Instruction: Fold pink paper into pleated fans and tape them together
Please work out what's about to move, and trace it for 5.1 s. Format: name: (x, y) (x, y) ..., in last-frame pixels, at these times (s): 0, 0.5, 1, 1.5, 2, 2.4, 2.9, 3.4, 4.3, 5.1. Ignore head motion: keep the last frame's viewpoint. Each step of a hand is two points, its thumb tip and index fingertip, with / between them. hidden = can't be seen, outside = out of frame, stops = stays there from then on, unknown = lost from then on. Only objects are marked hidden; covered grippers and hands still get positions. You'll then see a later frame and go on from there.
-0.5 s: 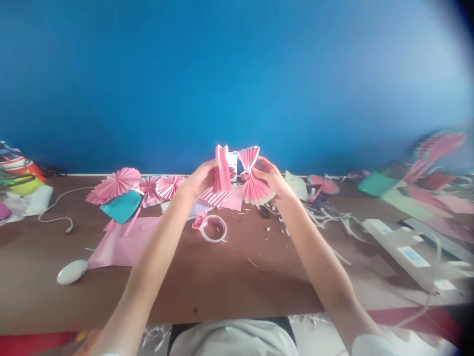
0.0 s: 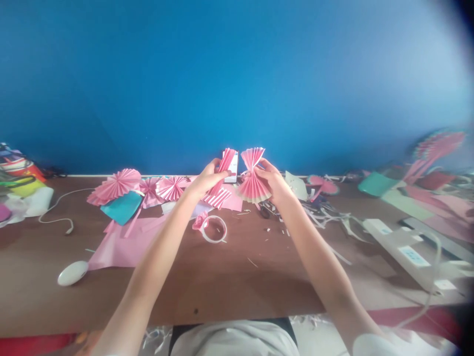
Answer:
pink pleated paper strip: (224, 170) (223, 170) (229, 170) (232, 167) (232, 165) (245, 175) (241, 175) (223, 167) (234, 175) (231, 174)
pink pleated paper with pale green edge: (253, 176) (253, 174) (257, 172) (261, 168) (262, 168) (256, 166) (243, 165) (250, 176) (259, 182) (267, 187)
left hand: (232, 172)/(228, 161) (224, 167)/(224, 175) (235, 170)/(234, 173) (237, 166)/(235, 176) (237, 167)/(237, 168) (249, 177)/(251, 177) (246, 173)/(247, 173) (226, 172)/(219, 159) (243, 176)/(239, 163) (240, 160)/(244, 165)
right hand: (253, 168)/(254, 160) (253, 166)/(252, 160) (258, 163)/(255, 157) (266, 156)/(259, 154) (265, 158)/(267, 155) (253, 169)/(263, 165) (251, 167)/(244, 168) (254, 163)/(249, 159) (264, 161)/(257, 162) (262, 170)/(257, 166)

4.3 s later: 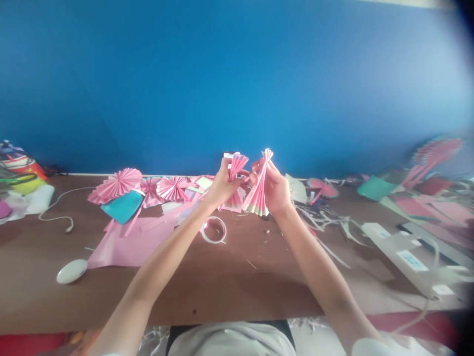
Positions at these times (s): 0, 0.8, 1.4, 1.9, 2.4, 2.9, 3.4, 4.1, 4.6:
pink pleated paper strip: (235, 176) (232, 175) (236, 182) (236, 189) (239, 195) (240, 197) (240, 195) (238, 193) (236, 192)
pink pleated paper with pale green edge: (260, 184) (268, 189) (256, 191) (251, 193) stops
left hand: (244, 178)/(241, 165) (242, 161)/(245, 167) (246, 163)/(247, 177) (241, 166)/(244, 176) (245, 169)/(250, 172) (246, 171)/(249, 182) (245, 170)/(247, 182) (249, 171)/(253, 167) (250, 175)/(251, 167)
right hand: (265, 163)/(258, 164) (264, 172)/(258, 168) (256, 169)/(254, 170) (250, 170)/(250, 173) (250, 170)/(247, 171) (251, 168)/(250, 174) (250, 168)/(250, 174) (248, 169)/(250, 173) (248, 170)/(250, 179)

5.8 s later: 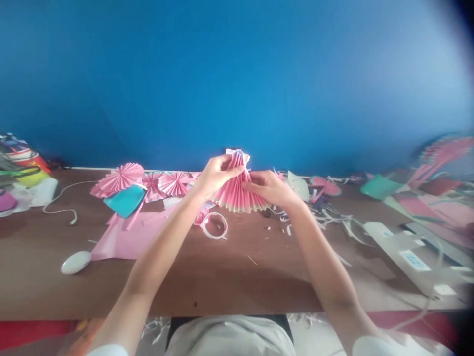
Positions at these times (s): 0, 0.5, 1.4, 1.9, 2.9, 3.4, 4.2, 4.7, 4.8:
pink pleated paper strip: (230, 185) (232, 185) (231, 172) (223, 171) (221, 181) (222, 174) (221, 180) (226, 185) (226, 185)
pink pleated paper with pale green edge: (245, 187) (245, 187) (239, 180) (229, 178) (226, 185) (226, 178) (225, 183) (230, 187) (230, 187)
left hand: (246, 167)/(244, 160) (248, 167)/(244, 162) (238, 155)/(245, 168) (211, 143)/(222, 164) (197, 143)/(210, 164) (206, 138)/(219, 152) (194, 137)/(205, 161) (216, 144)/(213, 169) (214, 143)/(213, 169)
right hand: (242, 186)/(242, 189) (241, 186)/(239, 188) (237, 185)/(231, 172) (231, 184)/(221, 186) (225, 186)/(234, 196) (228, 183)/(236, 194) (227, 188)/(236, 199) (227, 187)/(240, 196) (227, 186)/(240, 196)

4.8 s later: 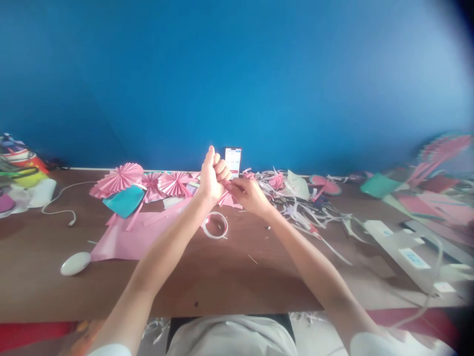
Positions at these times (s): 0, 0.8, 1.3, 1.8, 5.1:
pink pleated paper strip: (226, 185) (231, 154) (238, 162) (232, 159) (226, 165)
pink pleated paper with pale green edge: (230, 187) (237, 156) (250, 164) (251, 163) (245, 169)
left hand: (214, 142)/(213, 169) (243, 167)/(246, 160) (249, 172)/(248, 161) (239, 166)/(236, 158) (237, 172)/(233, 159)
right hand: (227, 185)/(240, 196) (243, 168)/(238, 177) (250, 164)/(247, 166) (260, 158)/(259, 165) (258, 169)/(255, 158)

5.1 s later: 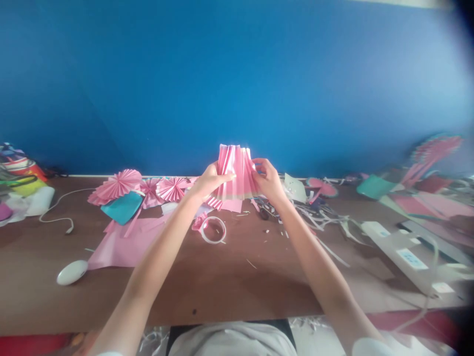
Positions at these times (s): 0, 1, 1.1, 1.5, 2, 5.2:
pink pleated paper strip: (223, 170) (215, 168) (214, 168) (211, 167) (218, 169) (224, 188)
pink pleated paper with pale green edge: (241, 173) (245, 173) (246, 173) (244, 172) (245, 179) (248, 187)
left hand: (234, 177)/(230, 164) (222, 164)/(219, 163) unknown
right hand: (254, 173)/(251, 163) (265, 162)/(270, 168) (266, 161)/(271, 167) (268, 161)/(272, 166) (268, 159)/(267, 162) (255, 176)/(261, 161)

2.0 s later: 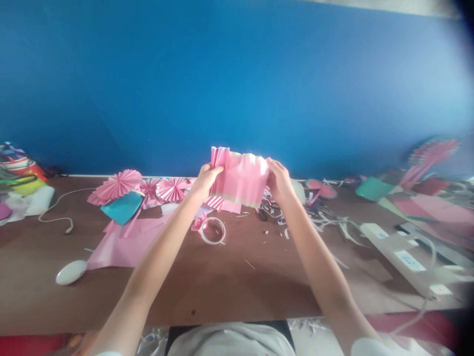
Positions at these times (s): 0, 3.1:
pink pleated paper strip: (218, 170) (223, 189)
left hand: (224, 167)/(221, 166) (239, 179)/(237, 174)
right hand: (267, 160)/(266, 164) (254, 177)/(261, 163)

